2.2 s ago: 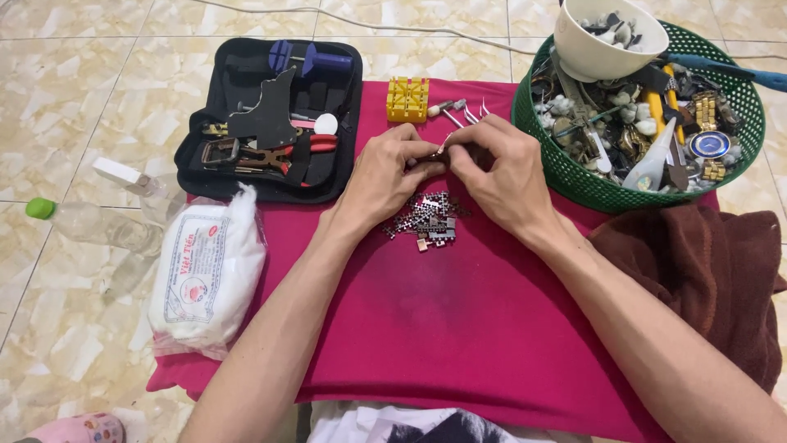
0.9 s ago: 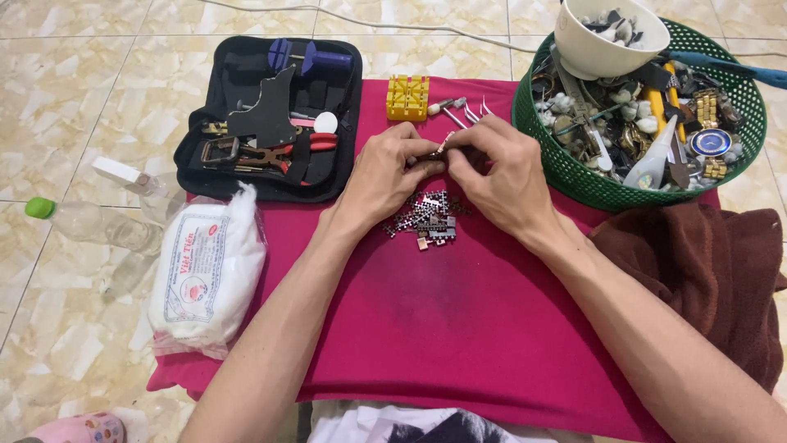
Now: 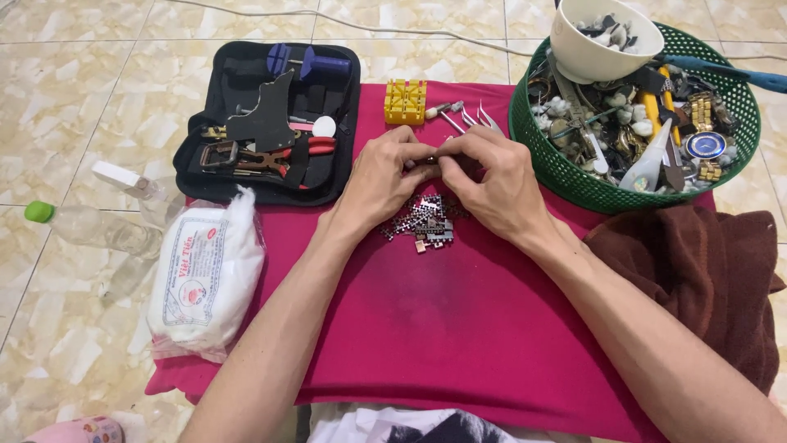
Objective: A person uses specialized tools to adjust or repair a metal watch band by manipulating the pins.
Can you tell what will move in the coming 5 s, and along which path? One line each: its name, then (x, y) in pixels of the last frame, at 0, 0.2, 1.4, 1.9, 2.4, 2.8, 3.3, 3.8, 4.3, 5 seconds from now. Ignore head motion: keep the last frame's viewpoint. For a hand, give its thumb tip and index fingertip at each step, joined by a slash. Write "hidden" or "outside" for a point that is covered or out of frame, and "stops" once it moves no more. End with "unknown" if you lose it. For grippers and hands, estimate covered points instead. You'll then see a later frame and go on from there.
rectangular metal watch case: (425, 161) (429, 158) (425, 161) (425, 160) (434, 158) (438, 160) (439, 164) (438, 164) (440, 164) (439, 151)
left hand: (436, 173)/(442, 160) (438, 173)/(441, 158) (435, 172)/(441, 159) (438, 172)/(442, 159) (440, 173)/(441, 164) (447, 171)/(441, 171) (450, 171)/(440, 171) (449, 171)/(441, 176) (445, 174)/(442, 178) (446, 166)/(438, 164)
right hand: (446, 154)/(440, 153) (451, 148)/(445, 145) (445, 156)/(436, 153) (447, 153)/(440, 150) (461, 148)/(455, 141) (462, 151)/(450, 140) (457, 156)/(453, 141) (453, 154)/(454, 140) (456, 153)/(461, 143) (468, 141)/(471, 131)

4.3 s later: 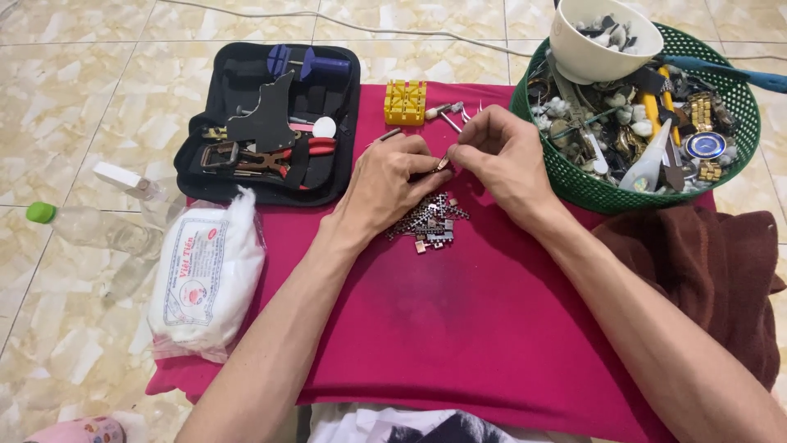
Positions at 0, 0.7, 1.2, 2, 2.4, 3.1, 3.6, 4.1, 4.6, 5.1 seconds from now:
rectangular metal watch case: (439, 164) (438, 151) (441, 156) (424, 135) (413, 131) (421, 136) (424, 139) stops
left hand: (444, 173)/(441, 177) (445, 165)/(437, 164) (450, 168)/(441, 163) (439, 148)/(434, 147) (433, 138)/(426, 139) (436, 148)/(429, 146) (437, 152)/(429, 148) stops
right hand: (454, 153)/(459, 142) (467, 140)/(470, 130) (459, 145)/(466, 134) (465, 141)/(462, 135) (485, 152)/(486, 149) (486, 135)/(468, 129) (478, 134)/(477, 114) (492, 135)/(480, 121) (477, 145)/(473, 139) (493, 133)/(473, 118)

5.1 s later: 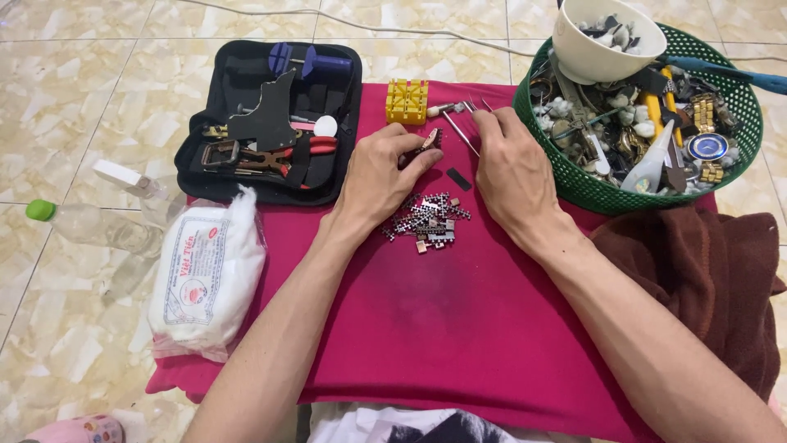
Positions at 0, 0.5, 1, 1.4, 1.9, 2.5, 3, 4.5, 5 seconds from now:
tweezers with cotton wad: (471, 113) (469, 117) (439, 150) (434, 145) (449, 144) (449, 144) (449, 140) (440, 154) (458, 138)
left hand: (440, 154)/(432, 152) (434, 147)/(429, 148) (430, 150)/(425, 150) (432, 153)/(424, 150) (438, 146)/(422, 157) (423, 133)/(415, 169) (433, 151)/(426, 157) (425, 153)/(426, 152) (428, 156)/(427, 149)
right hand: (494, 134)/(474, 118) (485, 135)/(464, 132) (458, 153)/(440, 136) (454, 153)/(437, 143) (466, 154)/(457, 145) (467, 151)/(456, 140) (465, 149)/(454, 141) (455, 161)/(451, 158) (469, 147)/(466, 141)

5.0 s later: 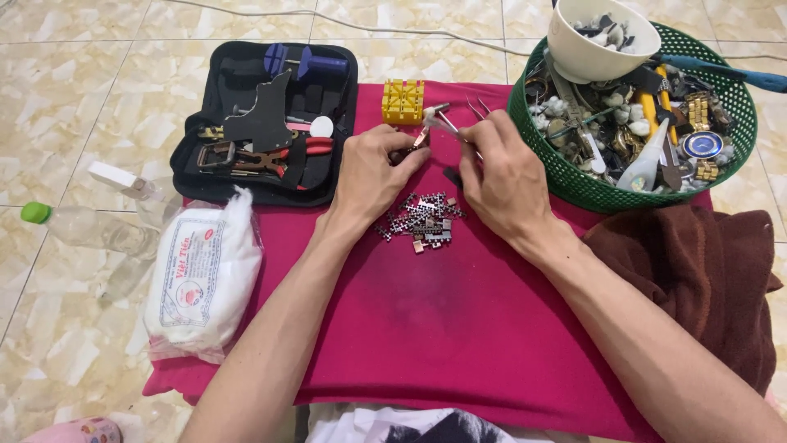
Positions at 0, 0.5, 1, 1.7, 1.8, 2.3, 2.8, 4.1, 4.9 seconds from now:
rectangular metal watch case: (417, 141) (420, 135) (430, 151) (415, 140) (415, 140) (422, 137) (421, 142) (423, 137) (434, 155)
small dark sandpaper strip: (453, 177) (453, 177) (453, 177) (453, 177) (453, 177) (453, 177) (453, 177) hidden (442, 150)
left hand: (426, 153)/(425, 146) (430, 143)/(427, 139) (433, 166)/(419, 132) (428, 147)/(423, 141) (426, 146)/(423, 141) (425, 153)/(425, 138) (426, 154)/(424, 138) (421, 149)/(422, 140) (440, 175)/(436, 159)
right hand: (466, 143)/(464, 138) (473, 140)/(471, 134) (472, 143)/(467, 134) (460, 152)/(456, 144) (459, 156)/(456, 146) (474, 144)/(471, 134) (465, 152)/(462, 143) (457, 163)/(458, 160) (449, 145)/(443, 136)

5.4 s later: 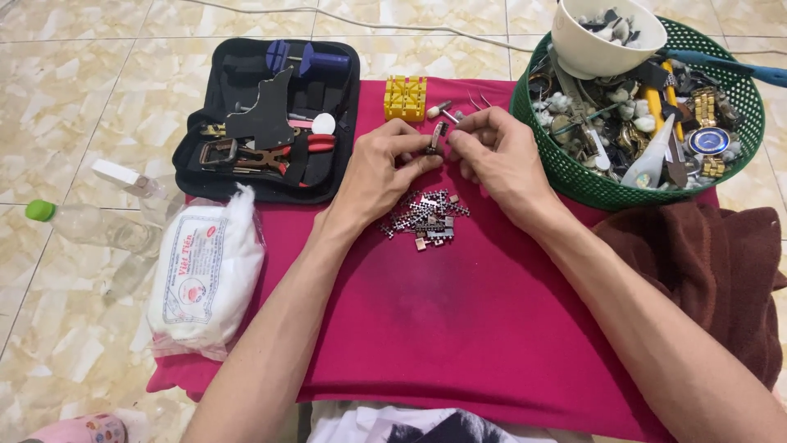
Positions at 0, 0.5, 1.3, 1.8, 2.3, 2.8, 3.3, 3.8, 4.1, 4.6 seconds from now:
small dark sandpaper strip: (450, 133) (444, 146) (443, 138) (447, 140) (448, 138) (440, 147) (440, 144) (442, 139) (438, 145) (437, 145)
right hand: (456, 137)/(457, 130) (449, 145)/(455, 134) (452, 140)/(448, 150) (455, 137)/(454, 149) (451, 137)/(455, 154) (445, 145)/(449, 161) (445, 143)/(448, 161) (455, 146)/(452, 126) (454, 149)/(445, 136) (448, 148)/(447, 142)

